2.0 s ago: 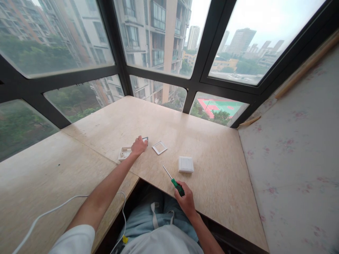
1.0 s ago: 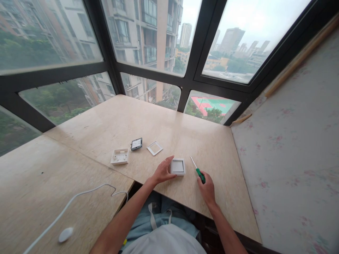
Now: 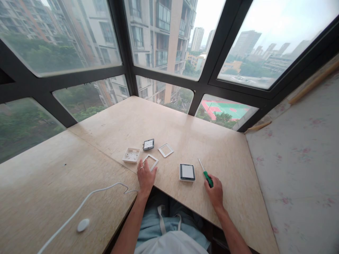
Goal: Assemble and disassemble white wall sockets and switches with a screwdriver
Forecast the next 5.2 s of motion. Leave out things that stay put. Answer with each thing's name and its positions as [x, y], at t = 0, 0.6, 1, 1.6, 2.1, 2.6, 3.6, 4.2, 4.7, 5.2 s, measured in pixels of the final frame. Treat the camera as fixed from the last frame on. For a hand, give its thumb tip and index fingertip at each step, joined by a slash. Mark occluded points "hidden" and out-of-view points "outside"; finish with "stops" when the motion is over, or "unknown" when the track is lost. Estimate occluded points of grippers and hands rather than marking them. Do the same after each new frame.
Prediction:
green-handled screwdriver: [207, 176] [207, 178] [198, 175] stops
white rocker button: [185, 171] [185, 171] [185, 171] [183, 177] [184, 177] [183, 178] [183, 179] [183, 178] stops
black switch module: [187, 172] [187, 171] [186, 175] [182, 176] [183, 177] [182, 178] [181, 179] [181, 179] [186, 179] [186, 179]
left hand: [155, 167]/[147, 159] [187, 184]/[180, 163] [184, 185]/[182, 166] [184, 185]/[182, 168] [185, 186]/[183, 168] [185, 187]/[182, 168] [185, 186]/[183, 171] [184, 185]/[181, 173] [184, 186]/[182, 170] [184, 187]/[182, 169]
right hand: [206, 179]/[208, 176] [205, 181]/[208, 174] [189, 180]/[190, 165] [188, 182]/[182, 171] [189, 183]/[184, 174] [187, 185]/[179, 170] [186, 184]/[180, 174] [185, 185]/[179, 177] [187, 177]/[182, 173] [187, 179]/[183, 173]

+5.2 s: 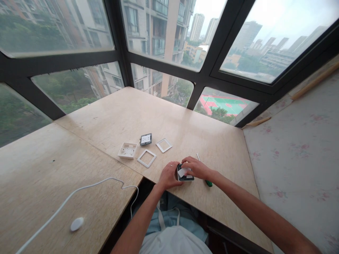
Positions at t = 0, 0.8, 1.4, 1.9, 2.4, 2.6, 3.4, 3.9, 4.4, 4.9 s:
white rocker button: [182, 172] [152, 149] stops
white rocker button: [189, 176] [188, 172] [187, 170] [187, 174] [187, 173] [187, 173] [186, 154] [166, 150] [158, 139] [155, 139]
black switch module: [185, 174] [183, 175] [184, 172] [183, 173] [183, 172] [183, 172] [185, 170] [177, 173] stops
white mounting box: [186, 180] [185, 179] [184, 179] hidden hidden hidden [186, 177] [178, 181] stops
left hand: [183, 182]/[181, 165] [185, 182]/[181, 165] [184, 183]/[180, 159] [188, 180]/[186, 162] [188, 179]/[186, 164] [188, 179]/[186, 164] [186, 179]/[183, 161] [178, 183]/[174, 162] stops
right hand: [186, 175]/[182, 169] [156, 151]/[154, 149] [192, 177]/[186, 163] [189, 177]/[181, 165] [190, 176]/[182, 165] [190, 177]/[182, 167] [187, 152]/[189, 150] [169, 145]/[168, 145] [161, 135]/[160, 135] [160, 136]/[160, 135]

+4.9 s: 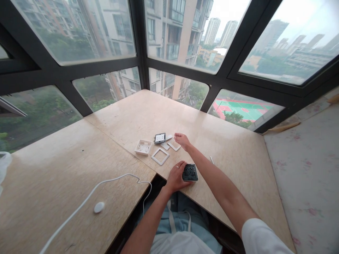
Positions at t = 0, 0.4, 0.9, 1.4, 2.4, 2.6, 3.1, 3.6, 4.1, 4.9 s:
green-handled screwdriver: [212, 161] [212, 161] [219, 175] [245, 186] [228, 179] [227, 178] [229, 177] [222, 173] [217, 173] [220, 173]
black switch module: [190, 173] [190, 173] [196, 176] [197, 178] stops
white mounting box: [191, 181] [189, 181] [196, 184] [198, 187] stops
left hand: [192, 183]/[188, 163] [191, 184]/[188, 164] [196, 187]/[195, 167] [200, 192]/[194, 165] unknown
right hand: [173, 136]/[174, 135] [210, 155]/[209, 154] [217, 183]/[218, 177] [250, 188]/[252, 184] [230, 168]/[232, 171] [229, 169]/[231, 171] [230, 169]/[233, 171] [218, 167]/[222, 168] [214, 173]/[207, 160] [218, 164]/[226, 163]

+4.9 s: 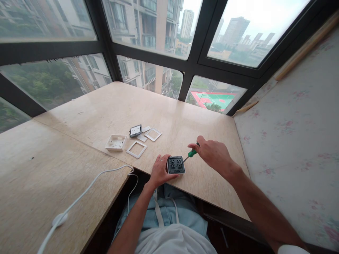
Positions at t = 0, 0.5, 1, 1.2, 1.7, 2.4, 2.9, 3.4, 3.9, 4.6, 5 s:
green-handled screwdriver: [192, 153] [191, 153] [192, 154] [190, 154] [188, 154] [190, 156] [190, 155] [189, 155] [188, 151] [178, 155] [178, 158]
right hand: [190, 146]/[198, 144] [188, 146]/[198, 145] [189, 147]/[197, 144] [193, 155]/[186, 146] [194, 156]/[184, 150] [188, 153]/[189, 144] [189, 153]/[191, 144] [189, 152]/[192, 148] [193, 148]/[193, 143] [181, 151]/[181, 150] [177, 150]/[187, 152]

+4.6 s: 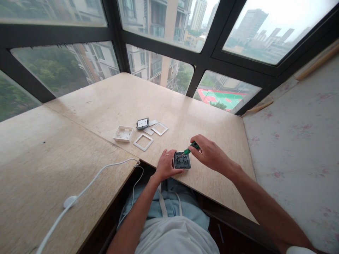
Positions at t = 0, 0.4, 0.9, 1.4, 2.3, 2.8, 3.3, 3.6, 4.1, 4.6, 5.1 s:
right hand: [191, 146]/[191, 145] [187, 145]/[196, 148] [186, 148]/[188, 137] [185, 153]/[181, 138] [189, 152]/[182, 150] [189, 153]/[181, 147] [191, 156]/[181, 147] [185, 145]/[195, 144] [184, 143]/[195, 144] [186, 145]/[195, 143] [186, 143]/[196, 143]

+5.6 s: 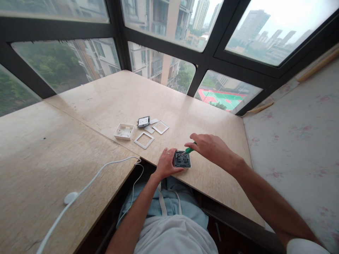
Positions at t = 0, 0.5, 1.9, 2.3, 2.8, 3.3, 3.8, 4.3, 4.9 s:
green-handled screwdriver: [189, 150] [188, 148] [191, 137] [182, 127] stops
black switch module: [182, 159] [183, 160] [185, 160] [179, 154] [171, 148] [166, 146] [159, 137] [159, 136] [158, 133]
white mounting box: [183, 167] [183, 167] [185, 167] [181, 148] [180, 146] [186, 141] [179, 140] stops
left hand: [184, 170]/[179, 149] [184, 170]/[179, 150] [187, 173]/[187, 149] [182, 144]/[181, 140] [176, 141]/[181, 142] [163, 139]/[169, 140] [164, 138]/[164, 133] stops
right hand: [189, 145]/[192, 141] [188, 149]/[184, 143] [188, 143]/[189, 139] [198, 147]/[199, 143] [177, 151]/[183, 139] [188, 141]/[184, 139] [182, 139]/[179, 139] stops

